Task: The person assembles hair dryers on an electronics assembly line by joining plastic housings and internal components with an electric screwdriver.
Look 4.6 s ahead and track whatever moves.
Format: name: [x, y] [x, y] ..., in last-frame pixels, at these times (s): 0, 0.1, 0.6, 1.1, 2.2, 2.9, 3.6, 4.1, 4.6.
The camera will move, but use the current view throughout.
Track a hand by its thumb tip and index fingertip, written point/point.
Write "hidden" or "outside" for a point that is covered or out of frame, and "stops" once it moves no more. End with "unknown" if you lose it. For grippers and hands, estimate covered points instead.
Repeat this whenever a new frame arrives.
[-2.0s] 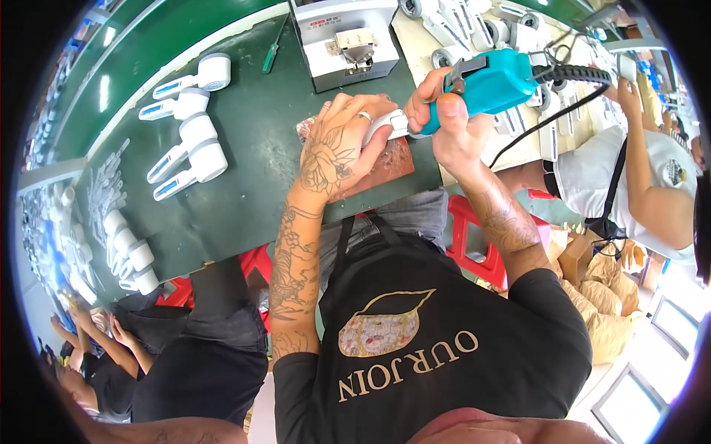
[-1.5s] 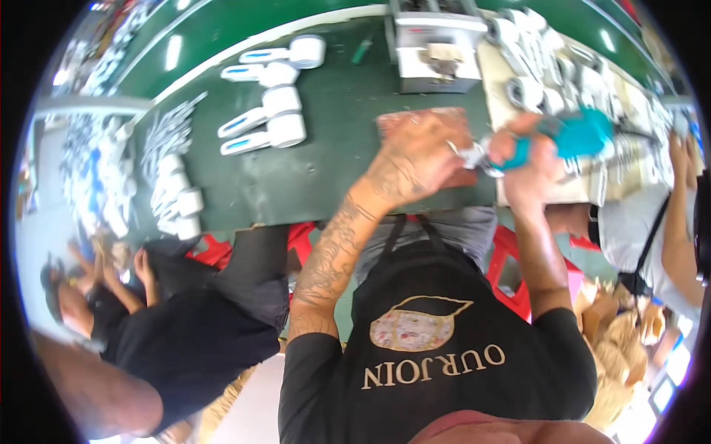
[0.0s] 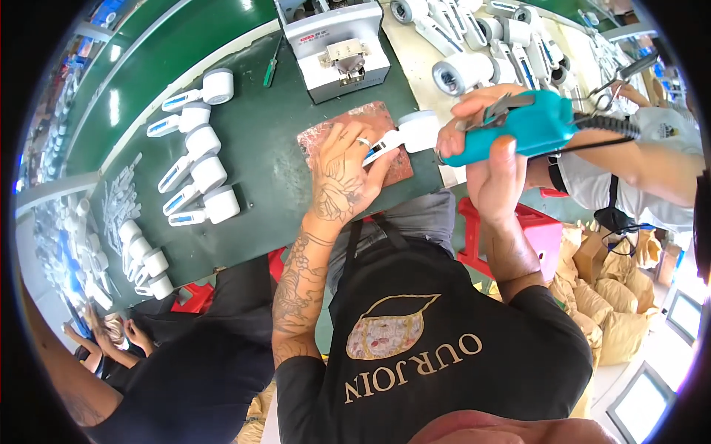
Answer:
teal electric screwdriver: [513, 128] [517, 115] outside [380, 5] [440, 48] [390, 2] [463, 78] [470, 80] [519, 197]
white hair dryer: [402, 137] [399, 138] [383, 131] [383, 130] [388, 127] [391, 129] [388, 131] [393, 129] [246, 217]
left hand: [393, 152]/[382, 137] [392, 152]/[382, 137] [398, 146]/[380, 120] [398, 145]/[376, 116] [397, 144]/[377, 116] [374, 153]/[377, 114] [385, 139]/[380, 124] [385, 142]/[378, 123] [238, 232]/[233, 216]
right hand: [498, 137]/[457, 107] [518, 120]/[453, 85] [336, 6]/[337, 15] [334, 13]/[336, 23] [395, 56]/[393, 69] [342, 11]/[345, 24] [426, 89]/[405, 83] [426, 97]/[411, 97] [562, 200]/[504, 154]

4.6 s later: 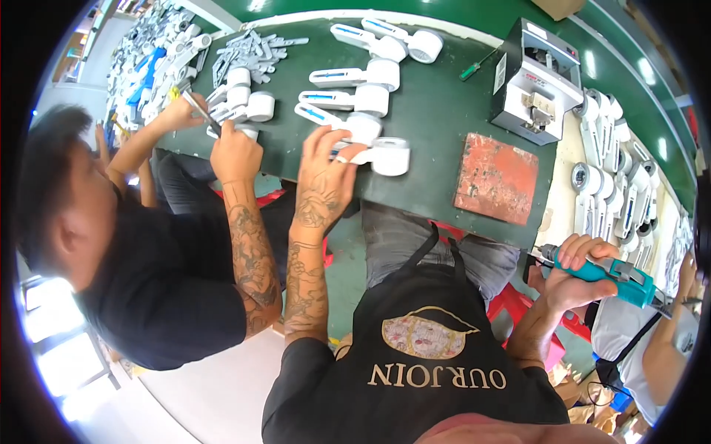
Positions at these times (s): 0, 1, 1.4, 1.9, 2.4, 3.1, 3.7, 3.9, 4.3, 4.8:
teal electric screwdriver: [605, 274] [610, 307] [615, 280] [600, 210] [546, 133] stops
white hair dryer: [375, 157] [355, 129] stops
white hair dryer: [584, 193] [584, 194] [572, 182] [493, 188] [493, 194] [499, 210] [483, 213] [482, 215] [480, 210] [481, 182]
left hand: [356, 163]/[368, 147] [586, 242]/[586, 208] [558, 213]/[574, 195] [491, 208]/[490, 190] [486, 216]/[491, 201] [494, 232]/[493, 216] [485, 225]/[495, 215] [479, 226]/[492, 218] [472, 214]/[489, 209] [480, 211]/[479, 186]
right hand: [616, 300]/[596, 250] [594, 324]/[576, 269] [601, 299]/[587, 248] [584, 207]/[595, 181] [484, 246]/[510, 212] [488, 252]/[515, 231] [479, 266]/[503, 253] [477, 268]/[495, 255] [470, 269]/[476, 261] [556, 232]/[568, 218]

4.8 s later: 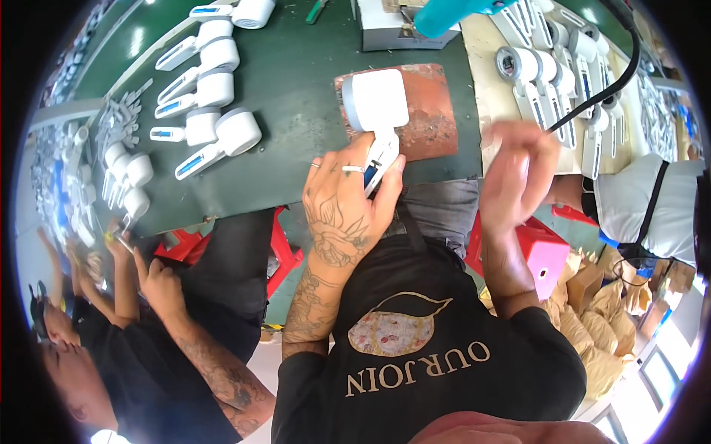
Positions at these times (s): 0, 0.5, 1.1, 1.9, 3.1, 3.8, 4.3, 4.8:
teal electric screwdriver: [455, 11] [505, 4] [600, 143] [575, 99] outside [536, 29] [527, 16] outside
white hair dryer: [379, 129] [397, 115] [464, 110] [455, 118] [445, 92] [450, 97] stops
left hand: [394, 163]/[377, 135] [390, 153]/[383, 123] [452, 130]/[447, 104] [456, 132]/[437, 117] [448, 116]/[438, 75] [446, 117]/[432, 80] [447, 115]/[430, 81] [437, 102]/[431, 82]
right hand: [505, 153]/[515, 128] outside [623, 172]/[539, 71] [556, 103]/[500, 49] outside [499, 23]/[468, 20] [485, 9]/[466, 19] outside

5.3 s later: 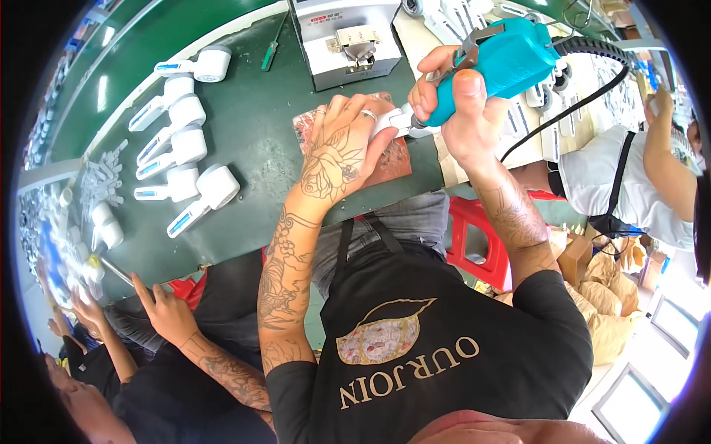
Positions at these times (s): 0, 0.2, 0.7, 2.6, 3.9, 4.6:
teal electric screwdriver: [494, 69] [490, 72] [490, 72] [550, 196] [496, 80] [489, 82]
white hair dryer: [399, 120] [395, 120] [392, 122] [214, 208] stops
white hair dryer: hidden hidden hidden [440, 109] [398, 138] [398, 139]
left hand: [392, 133]/[384, 117] [391, 132]/[383, 118] [392, 132]/[385, 114] [425, 127]/[415, 108] [398, 148]/[377, 137] [398, 148]/[379, 133]
right hand: [464, 75]/[425, 63] [462, 80]/[422, 67] [449, 86]/[423, 82] [526, 221]/[498, 172] [470, 99]/[407, 66] [465, 97]/[404, 61]

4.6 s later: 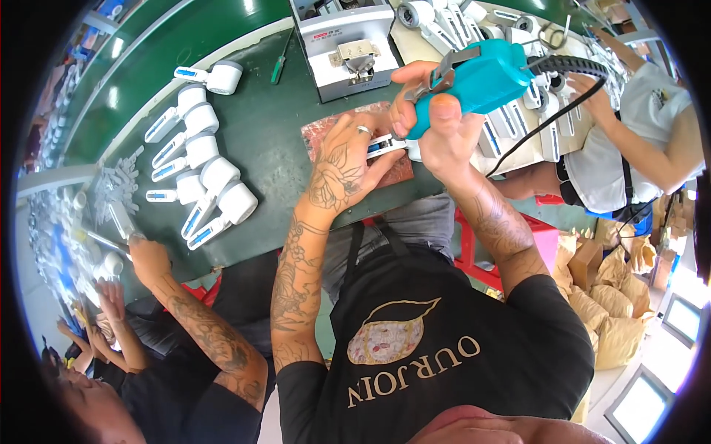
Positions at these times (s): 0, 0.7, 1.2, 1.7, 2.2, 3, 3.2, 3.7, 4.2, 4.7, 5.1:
teal electric screwdriver: [472, 84] outside [449, 28] [443, 51] [444, 33] [395, 12] [394, 19] [470, 72] [460, 71] [546, 167] [551, 200]
white hair dryer: [397, 145] [399, 130] [400, 127] [395, 131] [398, 127] [399, 131] [395, 131] [393, 129] [390, 130] [367, 161] [262, 153]
left hand: [398, 154]/[380, 140] [399, 146]/[384, 120] [400, 144]/[382, 118] [399, 146]/[378, 124] [397, 142]/[376, 121] [384, 139]/[381, 122] [379, 137]/[375, 123] [381, 138]/[373, 136] [381, 135]/[377, 125] [335, 169]/[344, 145] [322, 145]/[316, 116]
right hand: [446, 99]/[397, 72] outside/[344, 10] [397, 34]/[379, 39] [400, 66]/[391, 69] [400, 38]/[389, 50] [349, 15]/[347, 31] [363, 18]/[356, 33] [432, 83]/[408, 76] [415, 88]/[407, 92] [563, 181]/[493, 139] [536, 233]/[491, 175]

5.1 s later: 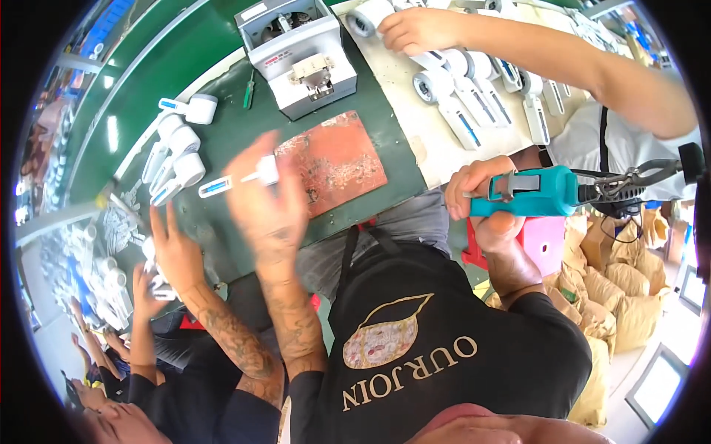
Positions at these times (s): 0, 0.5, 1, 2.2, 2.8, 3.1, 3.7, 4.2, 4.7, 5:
teal electric screwdriver: [524, 193] [532, 197] [478, 115] [381, 43] [375, 48] [335, 14] [404, 52] [404, 75] [475, 129] [501, 143]
white hair dryer: [444, 102] [432, 111] [368, 138] [360, 138] [357, 138] [359, 137] [360, 136] [356, 138] [357, 177] [219, 238]
left hand: [290, 167]/[279, 141] [448, 147]/[448, 123] [357, 156]/[346, 138] [363, 153]/[346, 130] [364, 153]/[341, 132] [364, 151]/[346, 131] [353, 151]/[340, 143] [353, 151]/[342, 141] [332, 194]/[334, 171] [218, 255]/[204, 239]
right hand: [506, 233]/[458, 174] [514, 230]/[477, 176] [483, 135]/[423, 102] [339, 70]/[332, 68] [333, 75]/[340, 81] [303, 26]/[297, 34] [355, 70]/[344, 73] [358, 104]/[356, 100] [484, 140]/[411, 118] [511, 171]/[452, 137]

